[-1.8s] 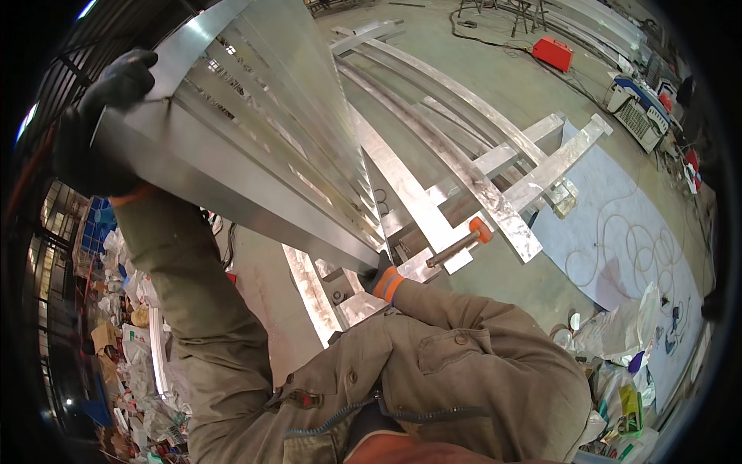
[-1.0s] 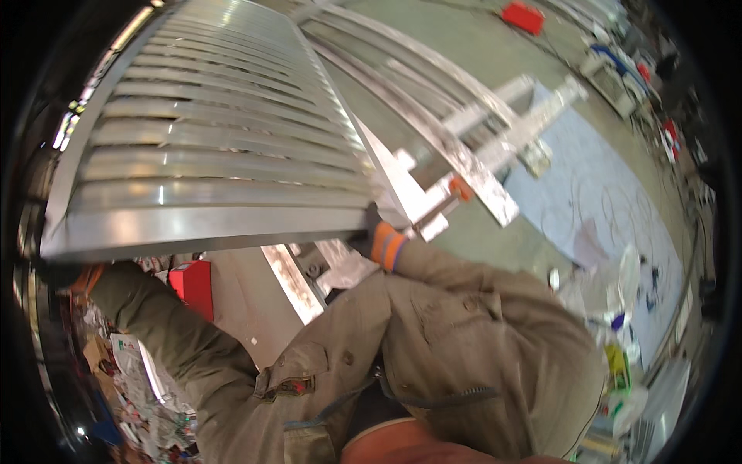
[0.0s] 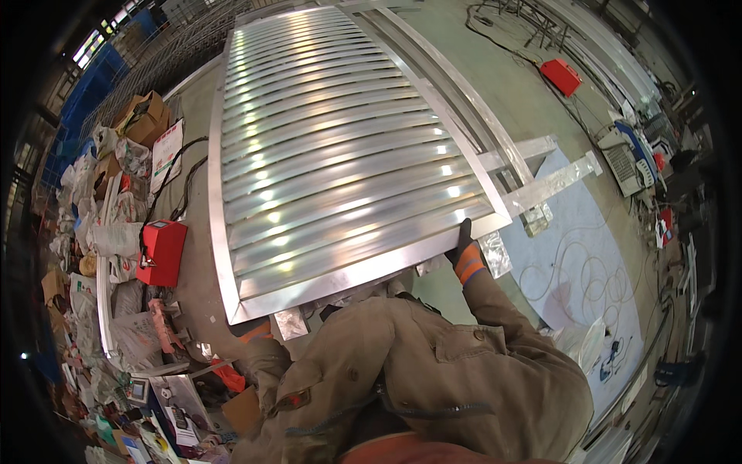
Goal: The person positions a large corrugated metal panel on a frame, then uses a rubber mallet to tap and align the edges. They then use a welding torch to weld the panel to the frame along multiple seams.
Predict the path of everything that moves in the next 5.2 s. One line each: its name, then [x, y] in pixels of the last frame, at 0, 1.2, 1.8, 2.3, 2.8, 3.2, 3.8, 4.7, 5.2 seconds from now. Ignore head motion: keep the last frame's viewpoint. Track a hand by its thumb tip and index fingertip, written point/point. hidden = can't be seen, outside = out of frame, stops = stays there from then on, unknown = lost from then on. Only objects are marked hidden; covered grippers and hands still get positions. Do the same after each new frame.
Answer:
corrugated metal panel: [330, 130] [339, 139] [330, 149] [340, 170] [344, 187] [347, 178] [361, 178] [348, 169] [347, 179]
orange rubber mallet: hidden [449, 243] [486, 278] [539, 208] [530, 206] stops
left hand: [257, 298]/[242, 289] [289, 274]/[309, 268] [292, 274]/[308, 272] [294, 274]/[310, 271] [277, 306]/[260, 314] [278, 296]/[271, 302] [286, 279]/[277, 285] [295, 304]/[275, 291] [416, 264]/[412, 233]
right hand: [467, 218]/[456, 223] [444, 239]/[446, 242] [475, 274]/[478, 281] [540, 202]/[534, 207] [528, 195]/[529, 201] [540, 234]/[543, 240] [476, 304]/[480, 304] [526, 238]/[521, 244] [513, 211]/[516, 220]

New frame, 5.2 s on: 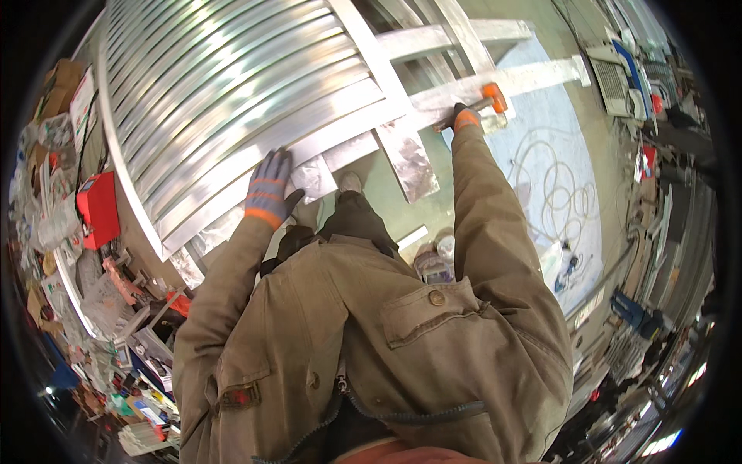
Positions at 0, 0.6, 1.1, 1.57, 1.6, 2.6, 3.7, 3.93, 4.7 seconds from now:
orange rubber mallet: [479, 106] [473, 97] [503, 87] [478, 96] [465, 94] [146, 255] [145, 237] [148, 241] [141, 242]
left hand: [300, 191]/[288, 153] [379, 128]/[388, 91] [376, 128]/[388, 93] [354, 152]/[352, 115] [344, 160]/[339, 124] [219, 220]/[209, 200] [186, 230]/[182, 228] [186, 225]/[189, 230] [184, 227]/[188, 229]
right hand: [456, 105]/[462, 116] [464, 125]/[474, 113] [488, 108]/[497, 97] [467, 113]/[472, 112] [460, 110]/[465, 110] [154, 244]/[147, 239] [165, 239]/[159, 216] [172, 240]/[172, 219] [163, 233]/[160, 223]

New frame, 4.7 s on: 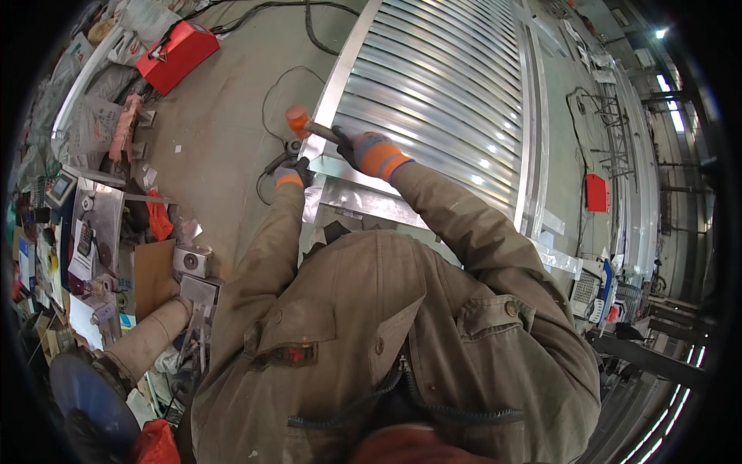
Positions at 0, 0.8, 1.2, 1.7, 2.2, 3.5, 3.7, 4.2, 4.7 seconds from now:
orange rubber mallet: [319, 130] [337, 113] [365, 191] [330, 163] [321, 119] [385, 85] [404, 92] [395, 85] [405, 74]
left hand: [306, 162]/[304, 167] [305, 162]/[303, 163] [298, 175]/[291, 172] [286, 169]/[295, 178] [217, 241]/[221, 247] [210, 165]/[214, 172] [212, 160]/[213, 166] stops
right hand: [343, 151]/[340, 141] [352, 139]/[359, 127] [376, 219]/[381, 227] [330, 193]/[338, 197] [312, 140]/[328, 145] [373, 90]/[378, 103] [389, 99]/[388, 111] [380, 91]/[377, 106] [388, 79]/[391, 95]

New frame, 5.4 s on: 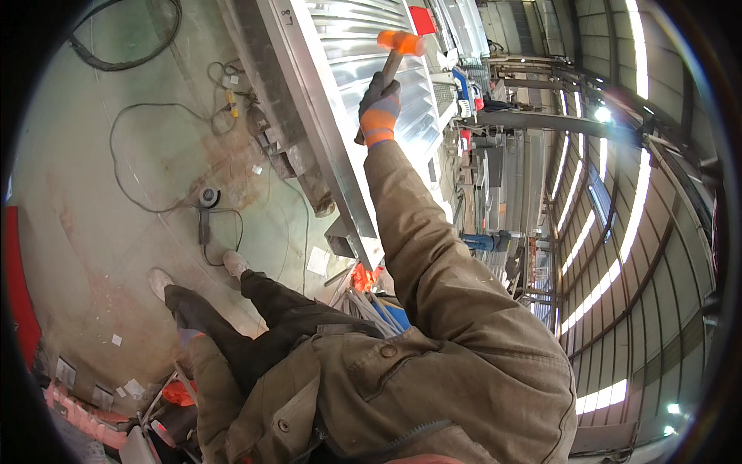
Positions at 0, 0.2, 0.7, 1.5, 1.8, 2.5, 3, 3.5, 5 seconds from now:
orange rubber mallet: [391, 65] [354, 73] [344, 46] [372, 11] [335, 26] outside outside outside outside
left hand: [180, 304]/[182, 300] [184, 301]/[182, 302] [180, 299]/[179, 300] [166, 294]/[170, 295] [159, 296]/[169, 300] [137, 242]/[147, 250] [119, 222]/[131, 228] [125, 212]/[127, 224] [97, 190]/[103, 202]
right hand: [379, 75]/[379, 89] [344, 84]/[352, 98] [333, 53]/[340, 68] [344, 17]/[355, 28] [321, 33]/[331, 47] [338, 5]/[341, 22] outside outside/[320, 10] outside

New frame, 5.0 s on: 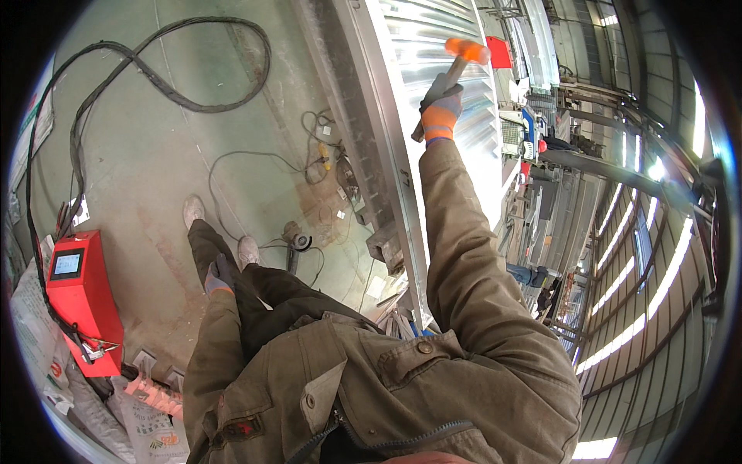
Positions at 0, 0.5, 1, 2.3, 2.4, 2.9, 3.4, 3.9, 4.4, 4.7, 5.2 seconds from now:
orange rubber mallet: [454, 72] [415, 77] [418, 73] [397, 9] [399, 13] outside outside outside outside outside outside
left hand: [219, 256]/[221, 259] [217, 250]/[220, 256] [213, 244]/[220, 250] [190, 227]/[196, 236] [185, 230]/[192, 237] [176, 212]/[181, 225] [169, 135]/[169, 153] [159, 131]/[158, 144] [155, 127]/[151, 143] [152, 124]/[153, 138] [145, 118]/[151, 132]
right hand: [437, 76]/[438, 91] [404, 82]/[413, 95] [406, 78]/[411, 93] [393, 11]/[402, 25] [385, 19]/[391, 33] outside outside/[389, 10] outside outside outside outside

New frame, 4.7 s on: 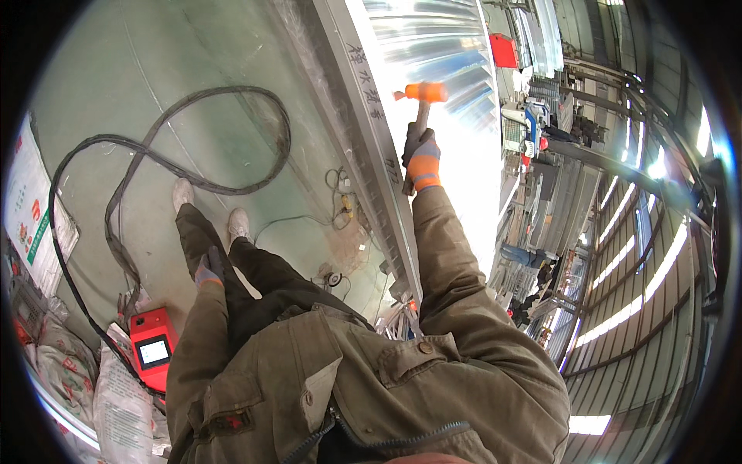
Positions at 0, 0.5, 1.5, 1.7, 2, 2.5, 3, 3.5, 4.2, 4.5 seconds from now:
orange rubber mallet: [422, 114] [410, 93] [429, 25] [399, 28] outside outside outside outside [373, 215] [425, 236]
left hand: [212, 247]/[214, 254] [204, 246]/[210, 250] [199, 239]/[204, 247] [195, 238]/[196, 238] [196, 237]/[192, 236] [196, 238]/[196, 240] [192, 233]/[194, 233] [184, 226]/[187, 233] [221, 137]/[206, 136] [248, 44]/[226, 41]
right hand: [413, 122]/[417, 136] [396, 104]/[401, 118] [402, 36]/[412, 52] [387, 35]/[401, 49] [399, 4]/[408, 23] outside outside outside/[353, 4] [367, 251]/[363, 241] [410, 257]/[402, 261]

